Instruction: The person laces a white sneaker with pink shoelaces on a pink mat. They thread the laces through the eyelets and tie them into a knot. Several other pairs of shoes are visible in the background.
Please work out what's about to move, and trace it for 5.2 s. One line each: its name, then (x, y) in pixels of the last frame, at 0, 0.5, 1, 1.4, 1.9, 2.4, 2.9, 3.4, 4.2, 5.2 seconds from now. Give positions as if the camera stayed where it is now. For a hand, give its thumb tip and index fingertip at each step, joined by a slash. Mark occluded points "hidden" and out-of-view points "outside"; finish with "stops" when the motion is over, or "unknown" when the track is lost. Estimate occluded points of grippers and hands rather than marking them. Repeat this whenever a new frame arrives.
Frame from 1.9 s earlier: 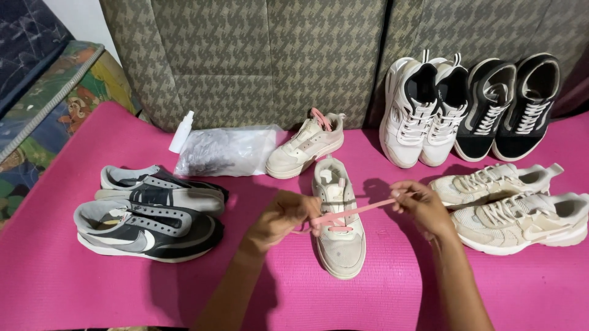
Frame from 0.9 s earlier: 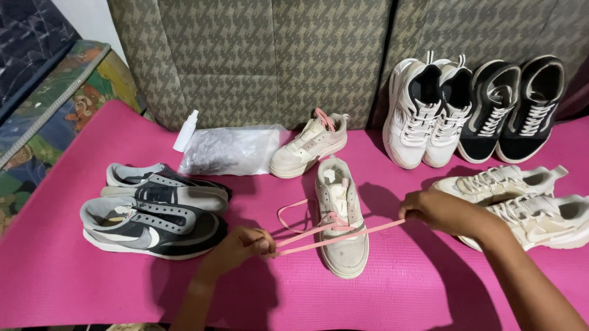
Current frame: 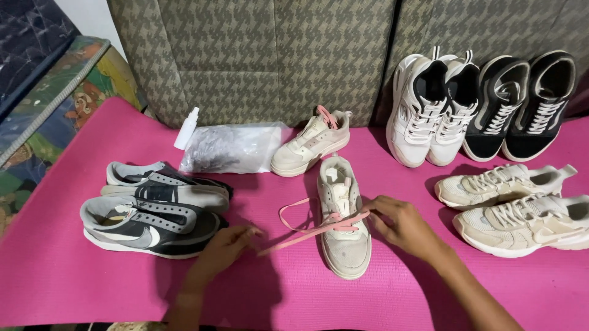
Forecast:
pink shoelace: (327, 227) (340, 224) (347, 225) (349, 224) (351, 225) (349, 224) (337, 223) (304, 216) (287, 227) (304, 228)
left hand: (255, 232)/(264, 235) (328, 221)/(332, 217) (344, 215)/(343, 219) (347, 218)/(348, 215) (348, 218)/(351, 215) (346, 219)/(345, 214) (317, 212)/(319, 210) (161, 220)/(164, 215) (84, 270)/(85, 265) (157, 257)/(158, 258)
right hand: (369, 216)/(360, 212) (366, 219)/(359, 216) (364, 222)/(358, 215) (360, 224)/(354, 217) (359, 222)/(358, 219) (356, 222)/(349, 216) (364, 225)/(361, 219) (368, 227)/(365, 226) (360, 219)/(344, 213) (351, 219)/(349, 222)

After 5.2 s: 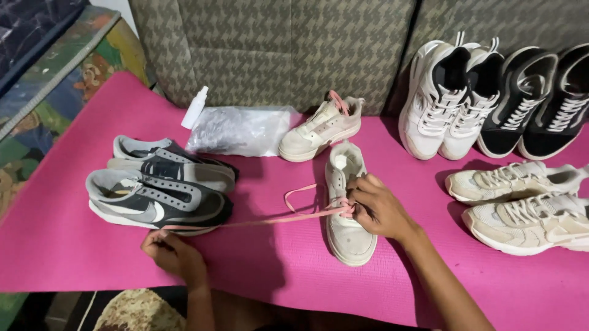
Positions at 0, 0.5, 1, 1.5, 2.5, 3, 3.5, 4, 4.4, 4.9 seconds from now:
pink shoelace: (308, 215) (310, 215) (343, 209) (346, 212) (348, 215) (347, 215) (330, 204) (328, 201) (330, 195) (349, 209)
left hand: (160, 235)/(161, 236) (146, 237)/(147, 236) (338, 211)/(334, 204) (339, 213)/(339, 214) (343, 212)/(341, 199) (336, 203)/(335, 206) (310, 187)/(311, 186) (260, 163)/(269, 154) (278, 174)/(281, 156) (286, 197)/(299, 191)
right hand: (357, 209)/(355, 211) (364, 207)/(355, 209) (360, 209)/(358, 206) (365, 212)/(358, 213) (355, 210)/(347, 206) (353, 208)/(351, 199) (351, 202)/(350, 191) (353, 194)/(343, 185) (322, 174)/(313, 160) (430, 211)/(417, 208)

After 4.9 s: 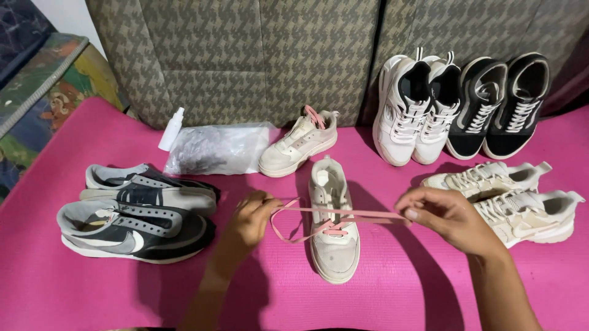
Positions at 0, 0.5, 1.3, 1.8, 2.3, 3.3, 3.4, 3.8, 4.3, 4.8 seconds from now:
pink shoelace: (331, 219) (334, 219) (336, 228) (327, 224) (329, 223) (350, 215) (354, 212) (363, 215) (359, 215) (340, 220)
left hand: (270, 212)/(282, 204) (277, 207)/(285, 197) (319, 213)/(317, 209) (320, 213)/(320, 211) (330, 214)/(323, 208) (329, 212)/(332, 209) (328, 213)/(331, 207) (330, 214)/(333, 210) (334, 191)/(342, 186) (341, 191)/(345, 184)
right hand: (407, 216)/(395, 213) (418, 232)/(405, 221) (371, 222)/(362, 211) (337, 216)/(330, 212) (331, 216)/(329, 213) (461, 205)/(456, 203) (494, 202)/(493, 199) (529, 204)/(529, 203) (525, 193)/(524, 189) (379, 226)/(370, 213)

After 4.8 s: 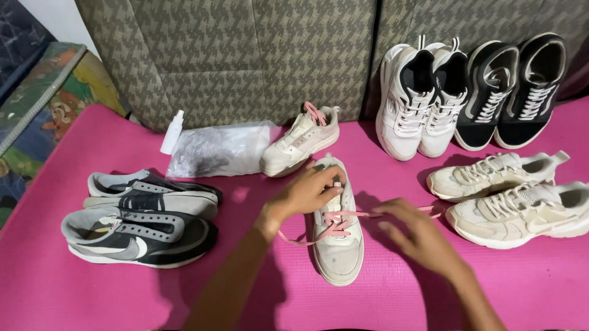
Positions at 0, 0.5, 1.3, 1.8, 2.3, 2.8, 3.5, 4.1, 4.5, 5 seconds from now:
pink shoelace: (341, 222) (332, 223) (337, 221) (340, 219) (341, 218) (341, 223) (300, 218) (350, 231) (370, 222) (341, 211)
left hand: (341, 192)/(345, 184) (342, 188)/(348, 181) (343, 187)/(347, 182) (345, 197)/(345, 185) (344, 194)/(345, 182) (380, 199)/(385, 157) (242, 190)/(237, 173) (328, 221)/(318, 237) (350, 229)/(363, 230) (303, 218)/(307, 220)
right hand: (381, 228)/(372, 214) (343, 215)/(333, 203) (352, 223)/(350, 214) (362, 212)/(360, 207) (389, 212)/(386, 207) (379, 173)/(375, 164) (337, 245)/(333, 236) (402, 253)/(403, 246) (477, 181)/(481, 173) (443, 195)/(438, 188)

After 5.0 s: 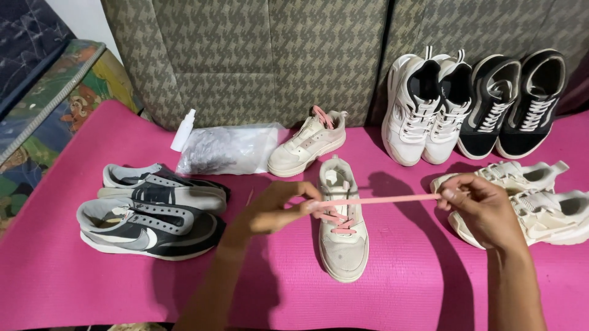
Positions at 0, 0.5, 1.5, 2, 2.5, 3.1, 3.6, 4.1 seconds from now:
pink shoelace: (350, 207) (341, 224) (335, 225) (347, 226) (348, 225) (350, 224) (349, 224) (333, 217)
left hand: (317, 209)/(320, 211) (281, 223)/(286, 222) (308, 209)/(314, 199) (342, 210)/(344, 206) (346, 212)/(349, 211) (348, 214)/(350, 210) (344, 213)/(344, 209) (275, 195)/(275, 192)
right hand: (447, 196)/(443, 190) (413, 230)/(402, 231) (368, 220)/(363, 218) (363, 221)/(354, 214) (362, 224)/(360, 219) (364, 223)/(358, 218) (364, 222)/(352, 213) (372, 225)/(365, 220)

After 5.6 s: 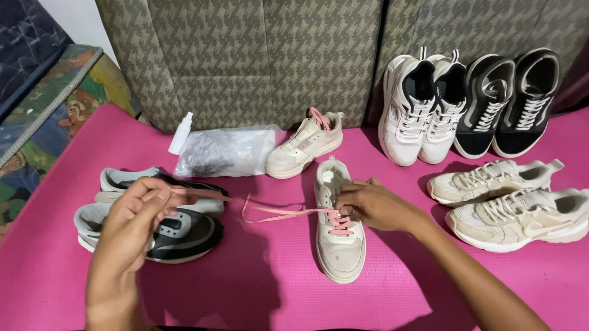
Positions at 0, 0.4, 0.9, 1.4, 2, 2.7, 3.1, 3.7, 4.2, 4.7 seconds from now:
white sneaker: (339, 222) (339, 221) (339, 221) (339, 221) (339, 221) (340, 221) (340, 221) (338, 221) (340, 210) (340, 201)
pink shoelace: (308, 213) (305, 209) (305, 209) (305, 210) (320, 218) (333, 219) stops
left hand: (167, 190)/(171, 190) (134, 180)/(135, 182) (130, 183)/(132, 185) (127, 185)/(128, 186) (272, 211)/(275, 188) (315, 219)/(320, 213) (320, 223)/(324, 216) (335, 244)/(322, 210) (329, 187)/(332, 161) (336, 185)/(343, 162)
right hand: (345, 216)/(344, 216) (348, 219)/(342, 215) (350, 221)/(343, 215) (351, 217)/(345, 217) (351, 219)/(340, 215) (351, 219)/(342, 215) (345, 200)/(346, 200) (336, 195)/(333, 194) (330, 185)/(332, 180) (336, 179)/(335, 168)

